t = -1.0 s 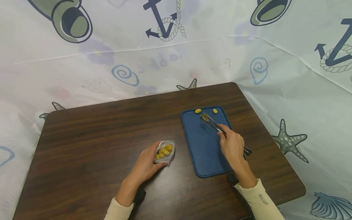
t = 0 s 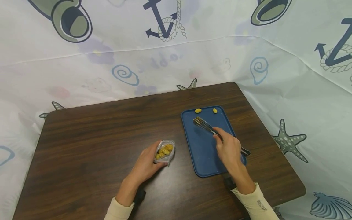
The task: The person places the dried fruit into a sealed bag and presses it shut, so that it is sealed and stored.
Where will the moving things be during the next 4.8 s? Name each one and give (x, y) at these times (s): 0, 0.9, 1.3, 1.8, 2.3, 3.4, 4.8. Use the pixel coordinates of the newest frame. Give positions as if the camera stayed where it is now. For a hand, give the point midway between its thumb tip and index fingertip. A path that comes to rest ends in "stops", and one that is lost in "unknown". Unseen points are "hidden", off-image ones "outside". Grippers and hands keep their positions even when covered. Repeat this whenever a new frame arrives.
metal tongs: (217, 134) (210, 137) (206, 139) (202, 141) (198, 142) (190, 148) (209, 131)
yellow dried fruit: (196, 120) (185, 127) (181, 131) (176, 135) (172, 137) hidden hidden
right hand: (209, 132) (200, 135) (197, 138) (192, 141) (189, 142) (181, 148) (200, 129)

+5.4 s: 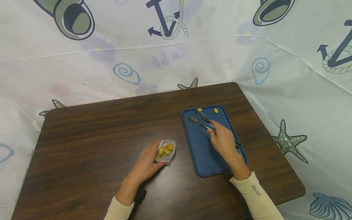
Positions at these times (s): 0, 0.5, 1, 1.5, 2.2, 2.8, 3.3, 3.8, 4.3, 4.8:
metal tongs: (213, 127) (215, 122) (215, 121) (215, 121) (217, 123) (219, 126) (219, 129) (220, 132) (216, 135) (213, 137)
yellow dried fruit: (200, 110) (200, 110) (200, 110) (200, 110) (200, 110) (200, 110) (200, 113) (199, 117) (195, 120) (190, 122)
right hand: (204, 125) (206, 119) (207, 117) (206, 118) (208, 120) (209, 122) (210, 126) (211, 130) (207, 133) (203, 135)

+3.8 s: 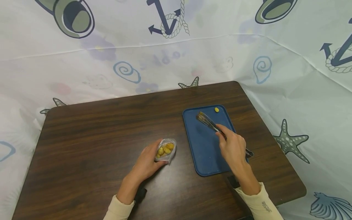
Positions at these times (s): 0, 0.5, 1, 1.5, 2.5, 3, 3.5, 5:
metal tongs: (221, 131) (217, 135) (213, 137) (209, 138) (198, 142) (193, 147) (192, 145) (218, 129)
yellow dried fruit: (200, 116) (195, 119) (190, 122) (185, 124) (171, 132) (166, 140) hidden hidden
right hand: (211, 129) (207, 133) (203, 134) (199, 137) (187, 141) (182, 146) (184, 144) (210, 128)

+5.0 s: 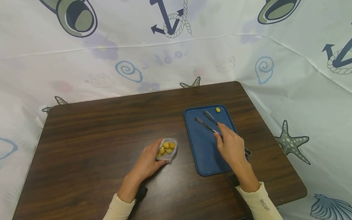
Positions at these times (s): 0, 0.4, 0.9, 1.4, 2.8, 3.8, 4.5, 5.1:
metal tongs: (219, 130) (223, 127) (227, 124) (229, 121) (232, 121) (230, 126) (228, 130) (222, 132)
yellow dried fruit: (218, 110) (218, 110) (218, 110) (218, 110) (221, 108) (215, 110) (211, 112) (201, 114)
right hand: (211, 128) (215, 125) (219, 121) (221, 118) (225, 118) (222, 124) (220, 127) (212, 130)

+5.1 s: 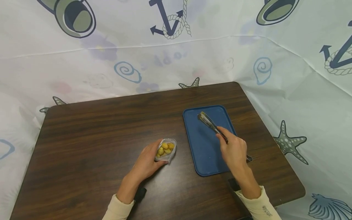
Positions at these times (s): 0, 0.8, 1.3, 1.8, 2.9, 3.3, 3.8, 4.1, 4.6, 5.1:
metal tongs: (222, 134) (215, 138) (210, 141) (206, 142) (196, 151) (193, 153) (200, 147) (203, 145) (210, 138) (220, 135)
yellow dried fruit: (201, 116) (192, 122) (185, 127) (181, 130) (168, 144) hidden hidden hidden hidden hidden
right hand: (212, 131) (205, 136) (201, 139) (196, 141) (185, 151) (183, 153) (191, 147) (194, 143) (203, 137) (212, 133)

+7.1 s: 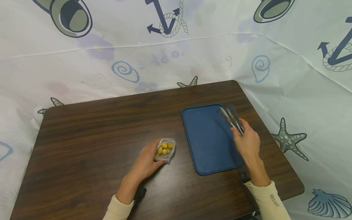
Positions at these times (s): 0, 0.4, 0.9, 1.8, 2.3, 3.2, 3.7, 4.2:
clear zip bag of dried fruit: (165, 150) (165, 150) (165, 150) (165, 150) (163, 150) (162, 157) stops
left hand: (159, 150) (159, 150) (159, 150) (159, 149) (154, 151) (152, 152) stops
right hand: (231, 123) (235, 121) (239, 121) (238, 121) (198, 137) (166, 156) (163, 158) (164, 162)

